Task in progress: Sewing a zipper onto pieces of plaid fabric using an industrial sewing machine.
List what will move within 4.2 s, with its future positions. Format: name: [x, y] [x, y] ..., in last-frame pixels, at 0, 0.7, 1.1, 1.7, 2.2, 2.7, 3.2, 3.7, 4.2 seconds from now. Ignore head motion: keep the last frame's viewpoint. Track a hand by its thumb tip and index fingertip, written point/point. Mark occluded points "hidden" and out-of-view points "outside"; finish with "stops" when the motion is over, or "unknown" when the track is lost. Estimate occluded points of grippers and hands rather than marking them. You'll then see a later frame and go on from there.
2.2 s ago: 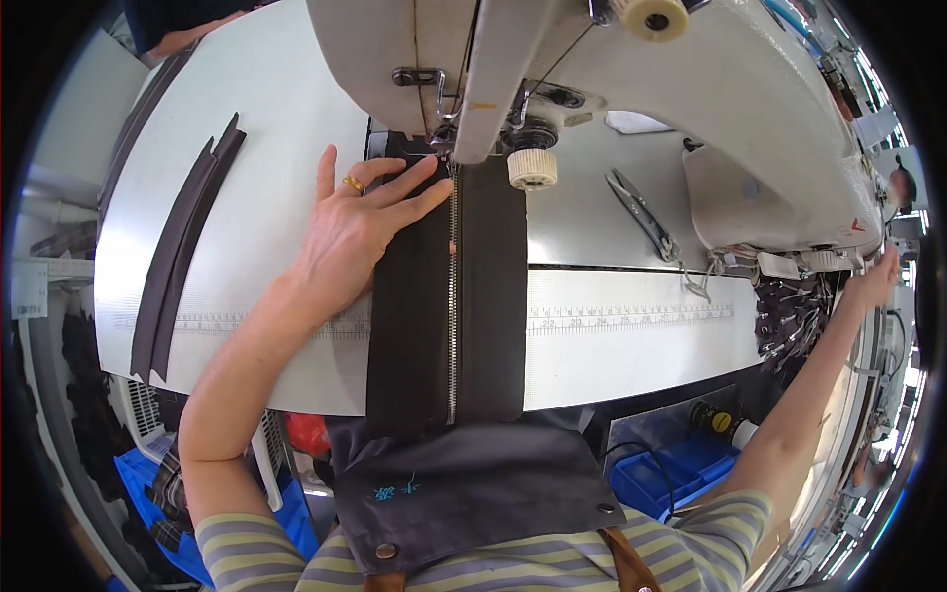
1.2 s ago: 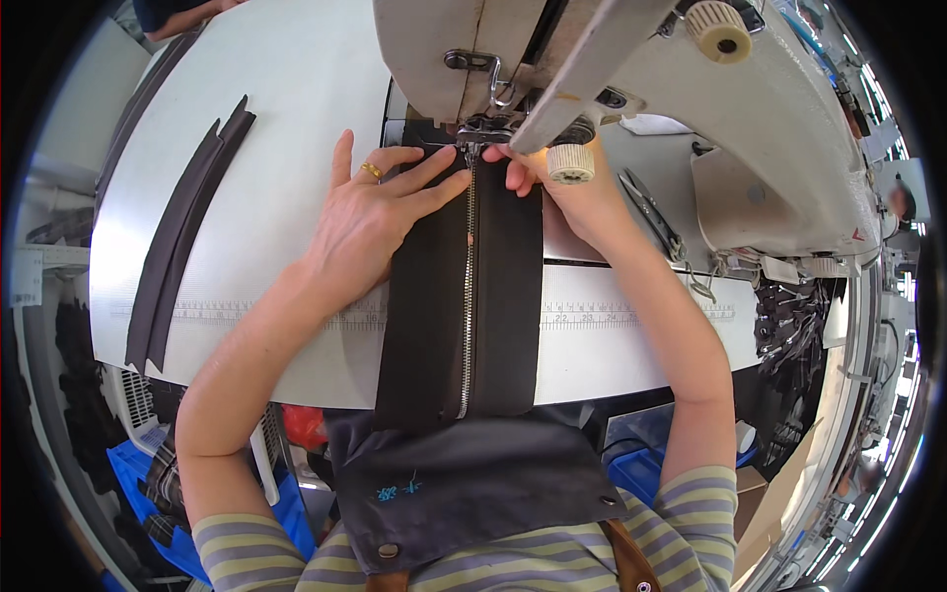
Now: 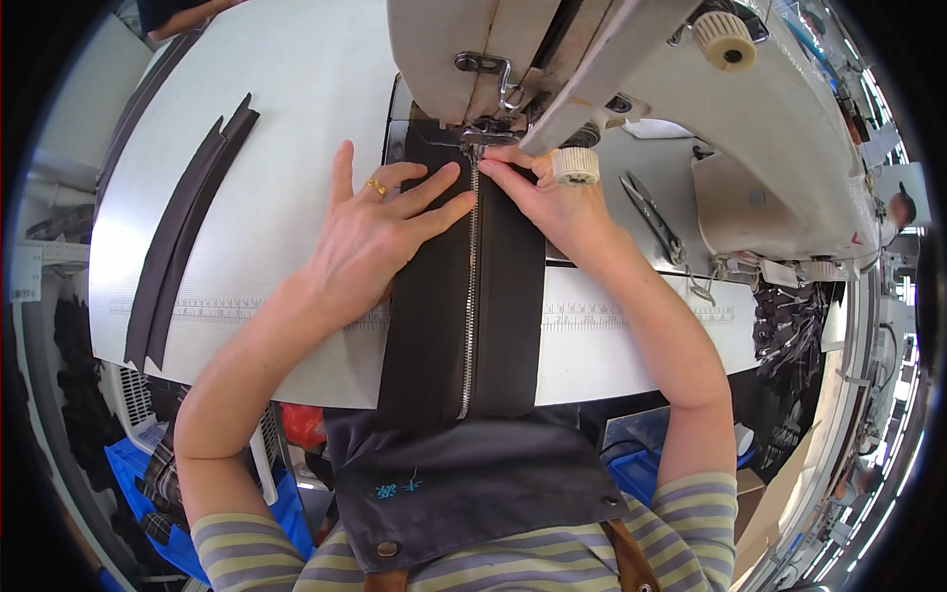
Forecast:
plaid fabric panel with dark strips and zipper: [471, 278] [472, 281] [471, 274] [470, 277] [466, 274] [474, 310] [473, 302] [471, 299] [469, 348]
left hand: [418, 238]/[464, 195] [440, 246]/[466, 191] [439, 231]/[466, 177] [430, 225]/[465, 181] [439, 220]/[453, 158] [414, 399]/[432, 357] [403, 398]/[426, 369] [406, 404]/[428, 381] [378, 327]/[406, 291]
right hand: [485, 170]/[490, 159] [486, 169]/[495, 159] [491, 159]/[495, 146] [532, 193]/[489, 154] [536, 208]/[525, 169] [527, 408]/[491, 392] [497, 383]/[478, 349] [478, 403]/[468, 362] [479, 431]/[460, 386]

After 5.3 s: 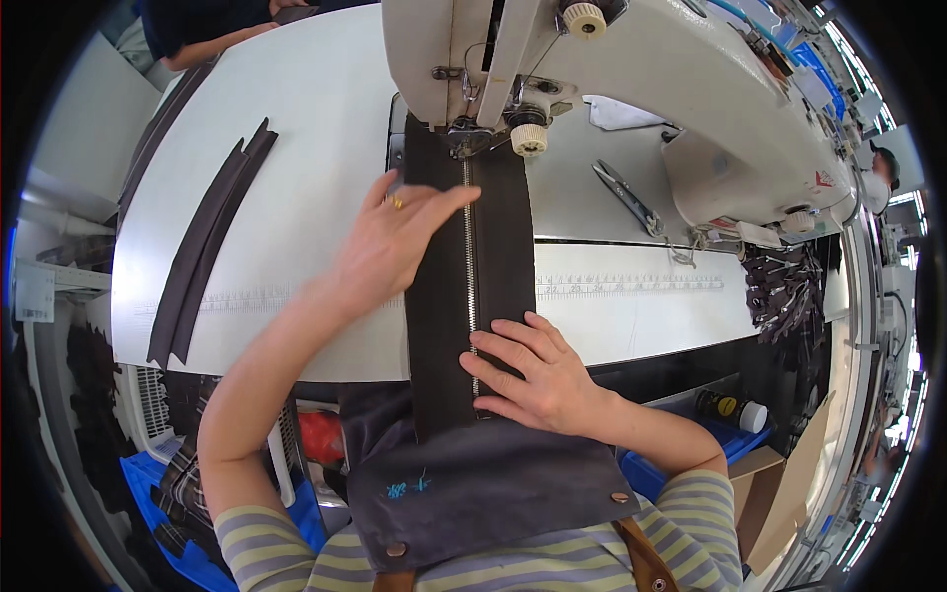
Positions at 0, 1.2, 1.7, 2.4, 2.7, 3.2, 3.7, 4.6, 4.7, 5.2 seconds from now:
plaid fabric panel with dark strips and zipper: [469, 274] [472, 273] [474, 266] [471, 222] [471, 200] [470, 170] [467, 215] [458, 214] [453, 215] [445, 198]
left hand: [419, 237]/[466, 206] [456, 232]/[456, 185] [452, 224]/[454, 181] [450, 236]/[458, 186] [454, 236]/[459, 177] [447, 228]/[456, 178] [441, 216]/[451, 186] [441, 177]/[448, 163] [442, 176]/[447, 164] [447, 159]/[446, 156]
right hand: [484, 401]/[466, 359] [486, 403]/[467, 362] [488, 392]/[470, 350] [507, 358]/[474, 326] [509, 326]/[471, 294] [505, 267]/[470, 236] [504, 207]/[466, 187] [463, 182]/[479, 173] [461, 180]/[480, 176] [457, 275]/[453, 230]

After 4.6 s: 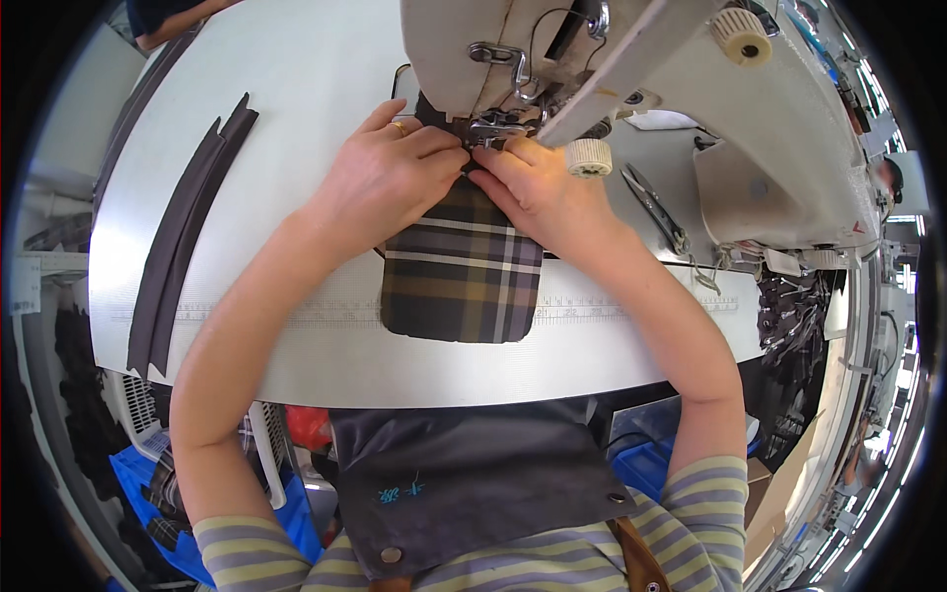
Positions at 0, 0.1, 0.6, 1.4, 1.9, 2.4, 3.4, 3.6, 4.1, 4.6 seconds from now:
plaid fabric panel with dark strips and zipper: [465, 215] [459, 215] [451, 198] [446, 234] [442, 243] [467, 213] [471, 203] [470, 202] [473, 192] [405, 121]
metal thread snips: [657, 209] [657, 209] [657, 209] [657, 209] [657, 209] [657, 209] [657, 209] [657, 209] [657, 209] [667, 189]
left hand: [447, 170]/[455, 154] [448, 169]/[455, 155] [455, 149]/[454, 144] [454, 152]/[456, 146] [451, 154]/[455, 152] [425, 182]/[459, 164] [430, 157]/[458, 152] [430, 156]/[458, 150] [420, 155]/[446, 146] [436, 179]/[442, 161]
right hand: [473, 178]/[491, 168] [470, 175]/[493, 171] [464, 292]/[462, 243] [464, 287]/[449, 223] [443, 290]/[434, 196] [523, 199]/[486, 174] [517, 179]/[476, 162] [517, 178]/[476, 161] [516, 184]/[490, 162] [665, 191]/[668, 177]

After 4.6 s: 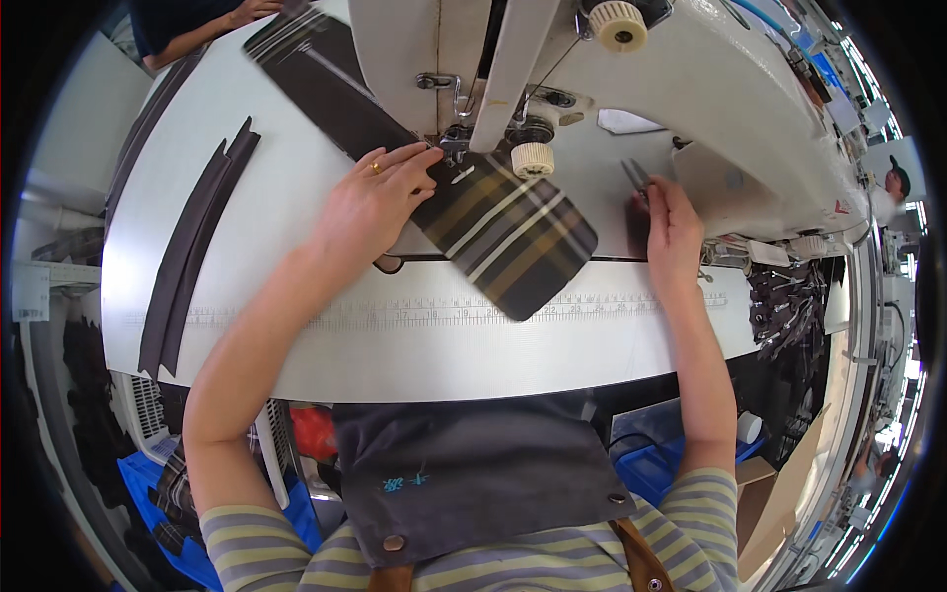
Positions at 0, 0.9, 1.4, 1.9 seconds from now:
plaid fabric panel with dark strips and zipper: [392, 141] [361, 271] [358, 262] [365, 246]
metal thread snips: [644, 189] [505, 261] [560, 228] [597, 243]
left hand: [422, 192]/[427, 176] [390, 405]/[391, 405] [402, 425]/[405, 411] [399, 359]/[400, 303]
right hand: [644, 192]/[646, 178] [494, 273]/[502, 246] [553, 231]/[561, 201] [487, 353]/[503, 348]

